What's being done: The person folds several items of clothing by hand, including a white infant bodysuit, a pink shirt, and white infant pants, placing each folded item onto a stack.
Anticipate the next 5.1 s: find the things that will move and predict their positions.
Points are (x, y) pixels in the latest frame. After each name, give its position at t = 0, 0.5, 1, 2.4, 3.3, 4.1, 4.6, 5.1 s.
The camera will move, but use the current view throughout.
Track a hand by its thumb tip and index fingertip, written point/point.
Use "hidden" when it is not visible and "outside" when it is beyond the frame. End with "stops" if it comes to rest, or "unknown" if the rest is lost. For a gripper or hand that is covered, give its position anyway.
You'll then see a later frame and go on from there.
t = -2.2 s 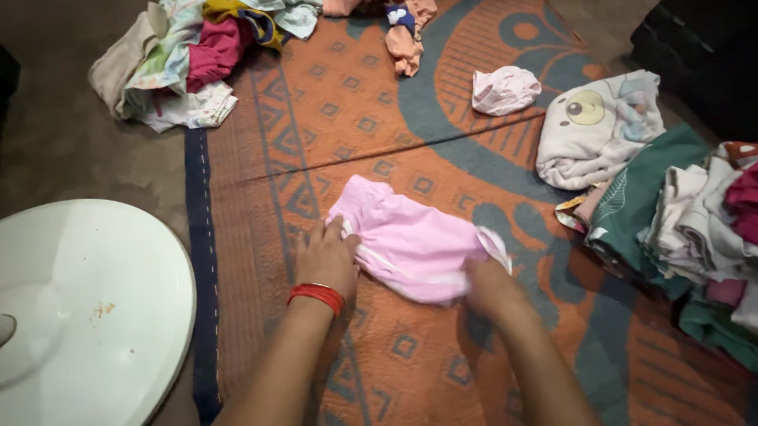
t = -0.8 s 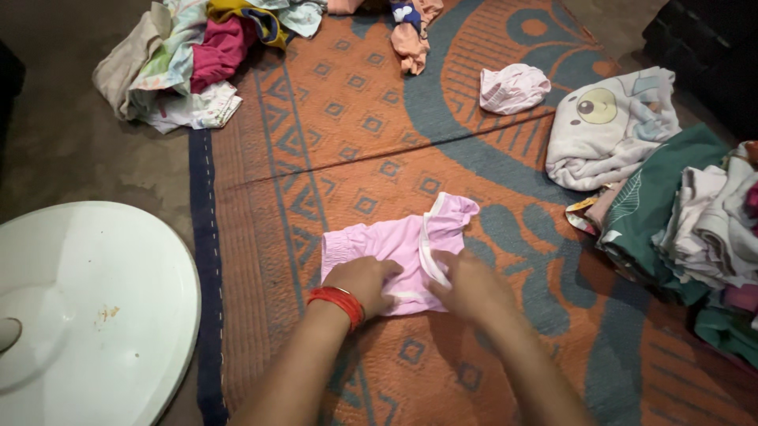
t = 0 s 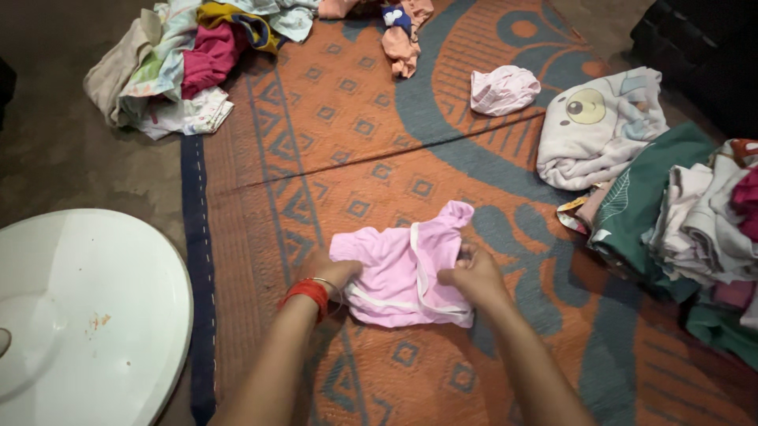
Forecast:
pink baby shorts with white trim: (400, 272) (385, 249) (385, 260) (642, 161) outside hidden hidden hidden
white infant pants with yellow cuffs: (187, 115) (187, 115) (187, 115) (187, 115) (187, 115) (187, 115) (187, 115) (201, 105)
left hand: (357, 267)/(332, 262) (376, 244)/(324, 223) (376, 272)/(382, 233) (436, 254)/(419, 233) outside (328, 182)/(313, 114) (223, 167)/(209, 146) (233, 109)/(205, 91)
right hand: (439, 277)/(454, 248) (374, 303)/(368, 257) (388, 319)/(371, 296) (662, 174)/(640, 171) outside (574, 149)/(580, 114) (332, 152)/(355, 138) (354, 102)/(363, 109)

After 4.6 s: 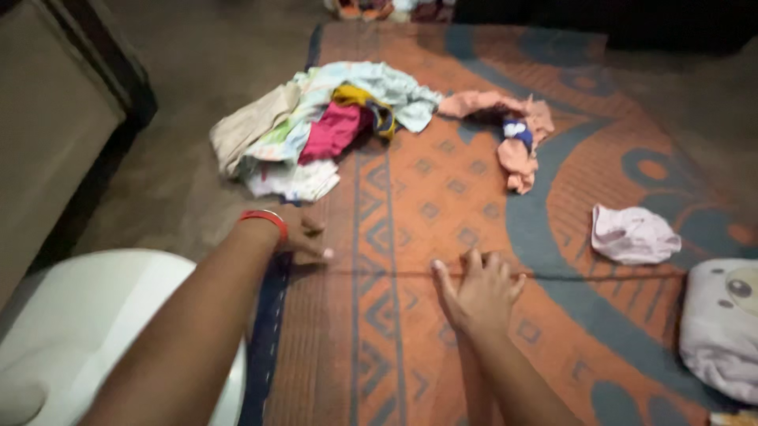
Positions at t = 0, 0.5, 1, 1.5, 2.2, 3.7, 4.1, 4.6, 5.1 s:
white infant pants with yellow cuffs: (296, 180) (314, 177) (321, 227) (410, 335) (448, 419) outside outside (467, 423) (516, 394)
left hand: (326, 256)/(316, 227) (347, 194)/(328, 171) (383, 255)/(375, 250) outside/(462, 422) outside outside (557, 410)/(524, 421) (522, 367)/(508, 378) (468, 389)/(460, 366)
right hand: (444, 270)/(471, 260) (476, 220)/(482, 228) (460, 285)/(463, 261) outside outside outside outside outside outside

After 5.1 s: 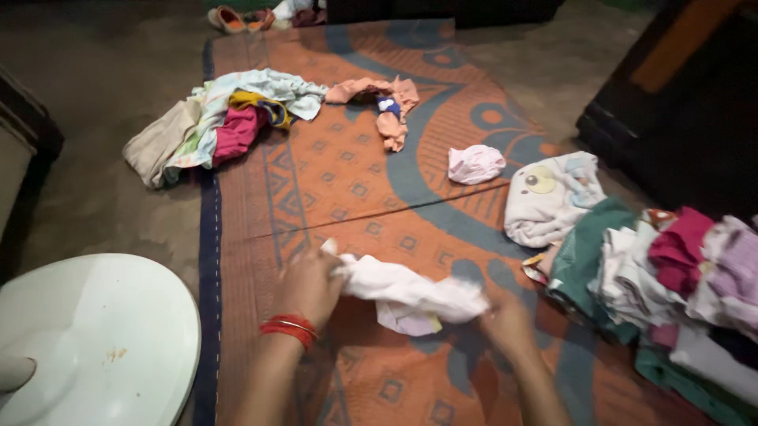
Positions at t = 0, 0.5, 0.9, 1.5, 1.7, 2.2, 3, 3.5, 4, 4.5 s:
white infant pants with yellow cuffs: (403, 290) (388, 312) (425, 257) (376, 334) (372, 336) (366, 328) (366, 328) (371, 326) (380, 318) (382, 313)
left hand: (344, 274)/(340, 265) (366, 348)/(360, 311) (325, 244)/(334, 235) (330, 327)/(319, 315) (331, 330)/(340, 298) (331, 362)/(321, 291) (310, 310)/(297, 283) (287, 272)/(283, 266) (323, 360)/(328, 292) (348, 351)/(341, 318)
right hand: (486, 307)/(482, 289) (437, 307)/(442, 288) (520, 268)/(513, 261) (470, 306)/(472, 306) (436, 274)/(433, 247) (425, 272)/(418, 257) (431, 261)/(436, 258) (459, 236)/(460, 223) (486, 338)/(492, 327) (498, 334)/(514, 328)

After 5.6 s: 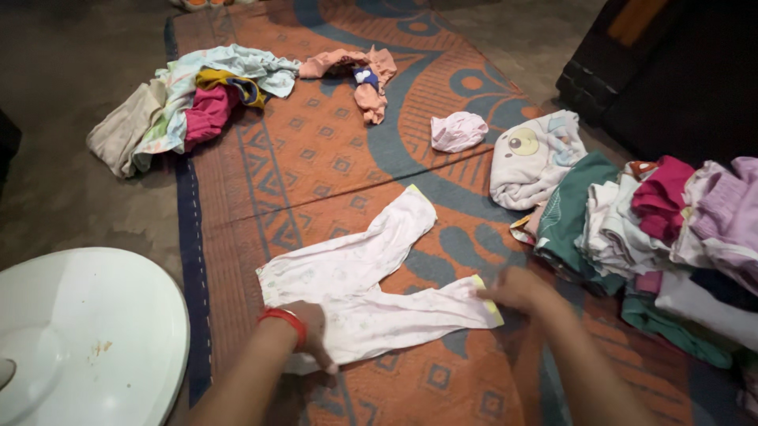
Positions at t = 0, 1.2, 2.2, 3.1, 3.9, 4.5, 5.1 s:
white infant pants with yellow cuffs: (361, 296) (353, 246) (359, 265) (361, 278) (341, 272) (353, 259) (409, 241)
left hand: (323, 372)/(309, 342) (275, 265)/(267, 245) (337, 335)/(324, 330) (332, 283)/(325, 284) (322, 294)/(309, 266) (334, 261)/(340, 267) (377, 240)/(369, 220)
right hand: (481, 298)/(507, 301) (449, 194)/(458, 184) (428, 236)/(435, 233) (404, 265)/(407, 266) (327, 310)/(336, 268) (370, 268)/(365, 263) (459, 246)/(441, 247)

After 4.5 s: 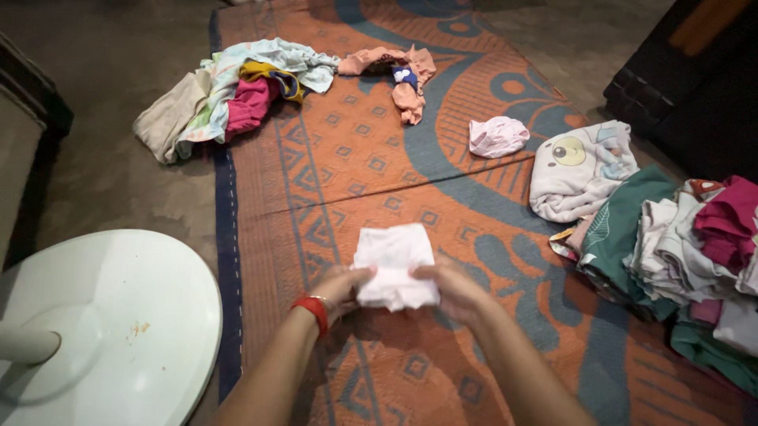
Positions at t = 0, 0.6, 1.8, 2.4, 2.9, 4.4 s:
white infant pants with yellow cuffs: (394, 266) (463, 255) outside outside hidden hidden
left hand: (374, 267)/(378, 273) (426, 250)/(417, 228) outside (681, 240)/(687, 188) (361, 212)/(325, 167) (363, 187)/(337, 162)
right hand: (410, 277)/(404, 271) (516, 264)/(493, 262) outside outside (535, 274)/(581, 209) (417, 179)/(430, 163)

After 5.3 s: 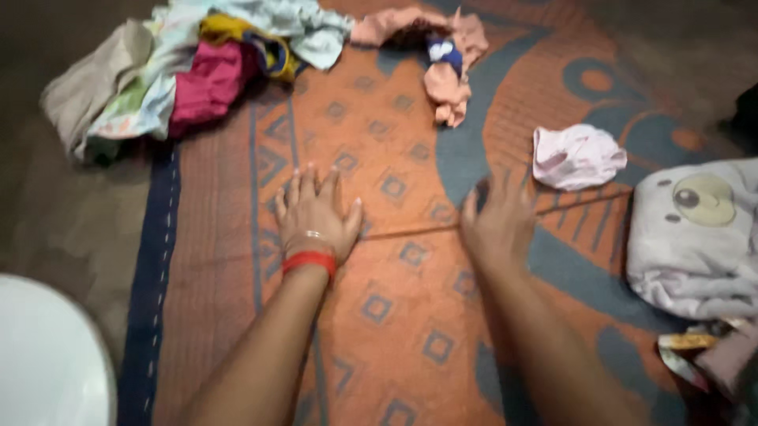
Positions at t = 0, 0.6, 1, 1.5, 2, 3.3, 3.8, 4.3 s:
small pale pink baby garment: (578, 157) (380, 238) (452, 395) outside (440, 391) (417, 382) (443, 379) (424, 368)
left hand: (357, 201)/(330, 167) (392, 271)/(397, 249) outside outside outside/(405, 368) outside (375, 418)/(398, 411) (368, 387)/(361, 367)
right hand: (471, 193)/(486, 180) (396, 316)/(393, 290) outside/(552, 413) outside (512, 423)/(516, 394) outside/(491, 405) outside/(517, 413) outside/(491, 420)

